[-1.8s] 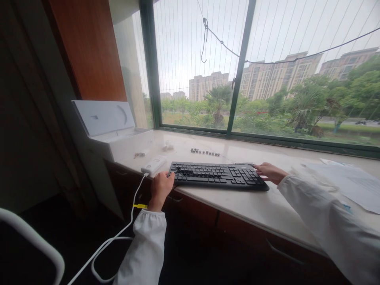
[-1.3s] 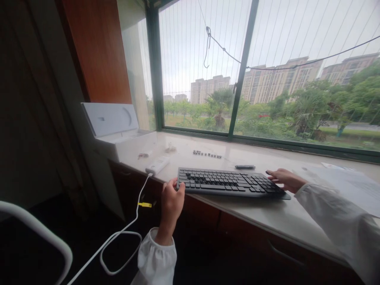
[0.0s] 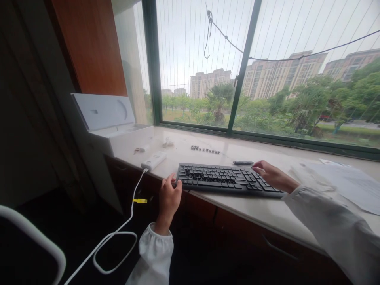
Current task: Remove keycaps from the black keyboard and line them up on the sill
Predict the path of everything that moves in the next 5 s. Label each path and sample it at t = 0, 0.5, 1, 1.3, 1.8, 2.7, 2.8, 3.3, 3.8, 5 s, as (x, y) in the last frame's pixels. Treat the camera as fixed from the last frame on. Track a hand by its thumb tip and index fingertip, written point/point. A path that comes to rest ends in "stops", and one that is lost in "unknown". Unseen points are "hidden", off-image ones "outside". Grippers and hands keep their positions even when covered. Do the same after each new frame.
left hand: (177, 180)/(174, 174) (191, 185)/(193, 178) (192, 184)/(194, 178) (193, 184)/(195, 180) (192, 184)/(195, 180) (201, 178)/(204, 175) (201, 178)/(203, 174) (201, 178)/(203, 175) (201, 177)/(202, 173) (201, 174)/(201, 177)

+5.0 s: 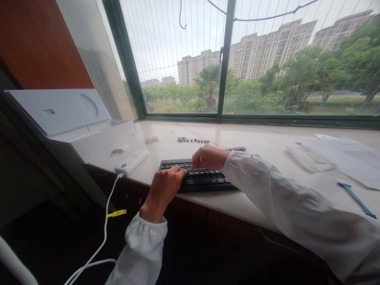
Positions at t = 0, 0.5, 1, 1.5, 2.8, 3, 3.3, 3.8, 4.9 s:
left hand: (184, 174)/(185, 176) (184, 175)/(185, 178) (183, 176)/(185, 178) (186, 178)/(190, 175) (188, 176)/(187, 174) (188, 175)/(187, 175) (185, 173)/(186, 171) (188, 173)/(190, 170) (187, 175)/(185, 170)
right hand: (193, 168)/(193, 168) (191, 175)/(187, 169) stops

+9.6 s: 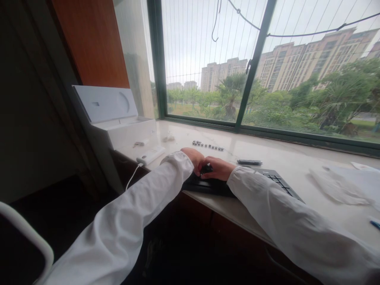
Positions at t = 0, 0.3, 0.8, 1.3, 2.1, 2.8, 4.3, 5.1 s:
dark gray keycap puller: (249, 163) (249, 163) (249, 163) (249, 163) (249, 163) (249, 163) (248, 162) (205, 155)
left hand: (198, 178)/(198, 173) (199, 175)/(198, 170) (196, 170)/(197, 165) (192, 174)/(194, 175) (196, 187)/(198, 179) (195, 189)/(196, 180) (196, 196)/(200, 183) (201, 201)/(204, 185)
right hand: (202, 178)/(200, 169) (202, 177)/(201, 167) (201, 178)/(200, 167) (206, 166)/(205, 162) (209, 166)/(208, 167) (198, 174)/(199, 175) (250, 164)/(248, 161) (194, 165)/(200, 165)

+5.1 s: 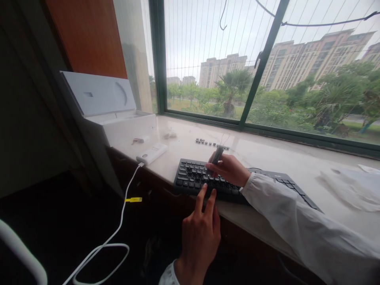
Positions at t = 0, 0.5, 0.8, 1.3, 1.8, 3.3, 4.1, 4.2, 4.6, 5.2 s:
dark gray keycap puller: (217, 157) (212, 161) (211, 163) (211, 164) (213, 167) (213, 165) (211, 161) (211, 162) (209, 163) (208, 168)
left hand: (212, 209)/(216, 190) (215, 221)/(224, 201) (212, 219)/(220, 197) (212, 214)/(218, 195) (213, 213)/(218, 196) (213, 214)/(218, 196) stops
right hand: (205, 168)/(210, 167) (202, 173)/(206, 172) (201, 174)/(207, 171) (202, 175)/(206, 171) (203, 173)/(208, 171) (203, 174)/(207, 171) (203, 175)/(209, 173) (203, 175)/(208, 172) (201, 174)/(209, 173) (202, 179)/(207, 175)

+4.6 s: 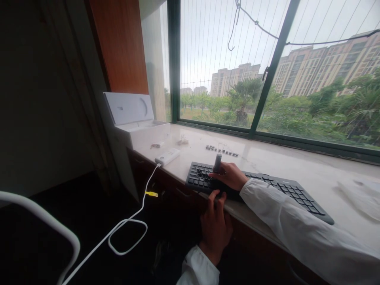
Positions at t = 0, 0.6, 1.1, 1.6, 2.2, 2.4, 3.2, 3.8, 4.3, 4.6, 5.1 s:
dark gray keycap puller: (217, 165) (216, 168) (216, 173) (219, 164) (217, 165) (217, 165) (216, 164) (216, 164) (216, 171) (227, 155) (217, 164)
right hand: (210, 174)/(217, 173) (210, 178)/(215, 176) (211, 179)/(213, 175) (211, 173)/(219, 173) (210, 176)/(218, 175) (210, 176)/(217, 174) (209, 174)/(219, 174) (209, 176)/(218, 175) (211, 178)/(214, 176) (216, 164)/(222, 165) (210, 175)/(218, 174)

